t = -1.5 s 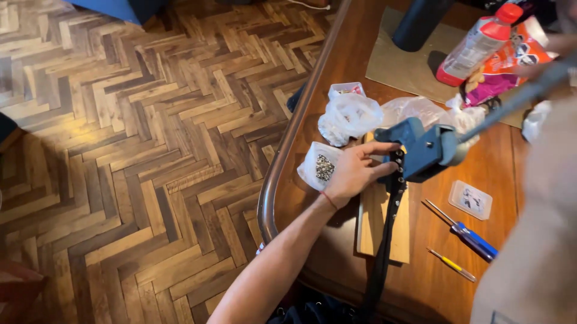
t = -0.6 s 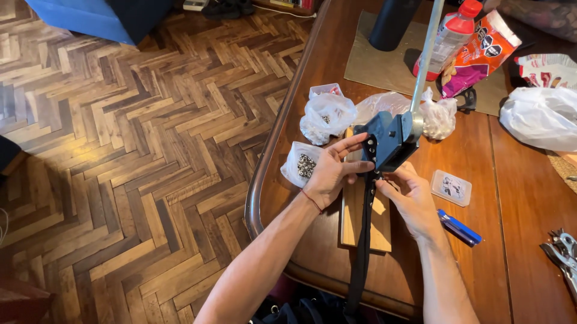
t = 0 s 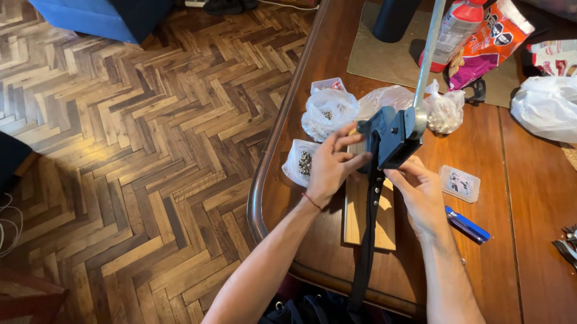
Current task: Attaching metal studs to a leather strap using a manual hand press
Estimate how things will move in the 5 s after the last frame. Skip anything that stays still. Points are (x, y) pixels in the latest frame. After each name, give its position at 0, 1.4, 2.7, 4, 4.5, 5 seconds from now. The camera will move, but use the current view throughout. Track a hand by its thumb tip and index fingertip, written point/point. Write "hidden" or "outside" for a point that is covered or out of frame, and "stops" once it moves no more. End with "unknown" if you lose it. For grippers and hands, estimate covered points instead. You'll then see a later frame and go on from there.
black studded leather strap: (372, 207) (369, 213) (368, 219) stops
left hand: (371, 158)/(357, 126) (378, 165)/(373, 166) (374, 162)/(366, 152) (377, 162)/(367, 154) (376, 161)/(376, 152) (372, 167)/(378, 152)
right hand: (383, 169)/(383, 163) (381, 165)/(385, 171) (378, 183)/(394, 178) (385, 184)/(392, 169) (378, 185)/(385, 169) (383, 186)/(390, 163)

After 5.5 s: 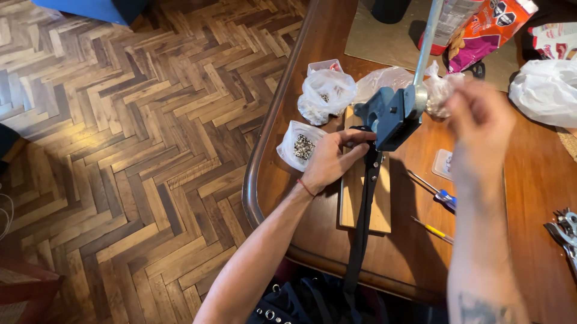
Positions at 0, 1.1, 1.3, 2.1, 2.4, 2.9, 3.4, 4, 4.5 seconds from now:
metal lever of the hand press: (431, 25) (478, 138) (474, 119) (449, 23) (431, 19) stops
left hand: (368, 146)/(376, 138) (357, 155)/(374, 141) (361, 156)/(376, 139) (377, 149)/(377, 129) (376, 142)/(373, 123) (375, 148)/(369, 123) (373, 151)/(368, 123) (377, 153)/(372, 122) (376, 146)/(370, 120)
right hand: (452, 97)/(455, 81) (576, 165)/(562, 189) unknown

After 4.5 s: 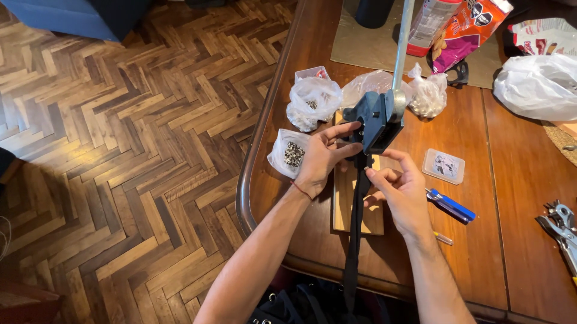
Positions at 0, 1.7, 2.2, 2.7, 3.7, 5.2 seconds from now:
black studded leather strap: (359, 194) (360, 185) (359, 183) (362, 185) (350, 192) (369, 189)
metal lever of the hand press: (405, 29) (466, 121) (456, 63) (451, 29) (403, 23) (403, 23)
left hand: (364, 149)/(357, 124) (354, 133)/(362, 123) (357, 137)/(360, 123) (363, 142)/(362, 121) (364, 146)/(356, 121) (361, 138)/(348, 124)
right hand: (370, 173)/(379, 153) (565, 117)/(573, 156) unknown

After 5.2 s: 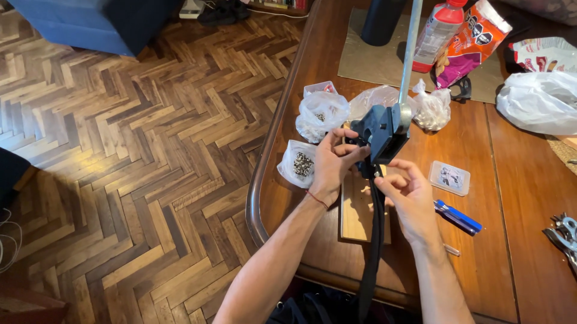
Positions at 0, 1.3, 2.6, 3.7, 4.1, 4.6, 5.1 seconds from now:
left hand: (370, 150)/(357, 137) (370, 156)/(352, 139) (371, 159)/(364, 144) (363, 169)/(363, 164) (364, 170)/(365, 162) (359, 172)/(365, 161) (373, 162)/(368, 160)
right hand: (376, 179)/(388, 162) (379, 166)/(380, 173) (378, 158)/(380, 165) (371, 168)/(372, 163) (372, 167)/(372, 162) (374, 164)/(379, 159) (381, 163)/(379, 162)

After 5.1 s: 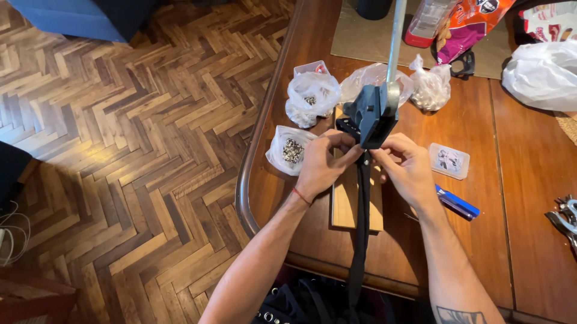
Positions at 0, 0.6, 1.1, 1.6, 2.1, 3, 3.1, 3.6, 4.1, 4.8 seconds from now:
black studded leather strap: (364, 180) (363, 182) (363, 179) (363, 179) (348, 192) (366, 204) (367, 207) (351, 208) (355, 204) (374, 169)
left hand: (362, 148)/(358, 146) (356, 155)/(357, 147) (357, 155)/(358, 147) (362, 153)/(359, 143) (346, 155)/(344, 151) (306, 215)/(300, 214) (305, 216)/(299, 222) (313, 192)/(300, 192) (344, 161)/(341, 155) (337, 110)/(346, 125)
right hand: (371, 148)/(369, 147) (372, 149)/(377, 155) (374, 150)/(378, 154) (372, 146)/(377, 131) (370, 160)/(377, 144) (362, 199)/(367, 199) (366, 203)/(371, 207) (354, 211)/(367, 197) (351, 192)/(347, 188) (364, 160)/(371, 154)

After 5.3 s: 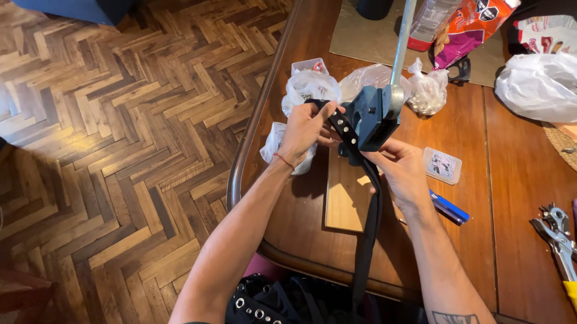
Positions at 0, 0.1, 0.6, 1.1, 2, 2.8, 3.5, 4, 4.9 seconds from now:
black studded leather strap: (370, 167) (369, 167) (362, 174) (359, 178) (356, 180) (356, 184) (357, 181) (355, 182) (350, 170)
metal lever of the hand press: (405, 27) (405, 27) (405, 27) (405, 27) (405, 27) (405, 27) hidden hidden (408, 165)
left hand: (336, 103)/(342, 113) (339, 103)/(340, 116) (353, 107)/(345, 118) (350, 128)/(341, 118) (344, 154)/(360, 143) (360, 165)/(361, 145) (362, 170)/(361, 147) (360, 170)/(359, 145) (354, 165)/(356, 142)
right hand: (356, 149)/(363, 149) (354, 149)/(360, 148) (363, 172)/(378, 150) (360, 180)/(379, 167) (357, 167)/(373, 156) (354, 175)/(375, 157) unknown

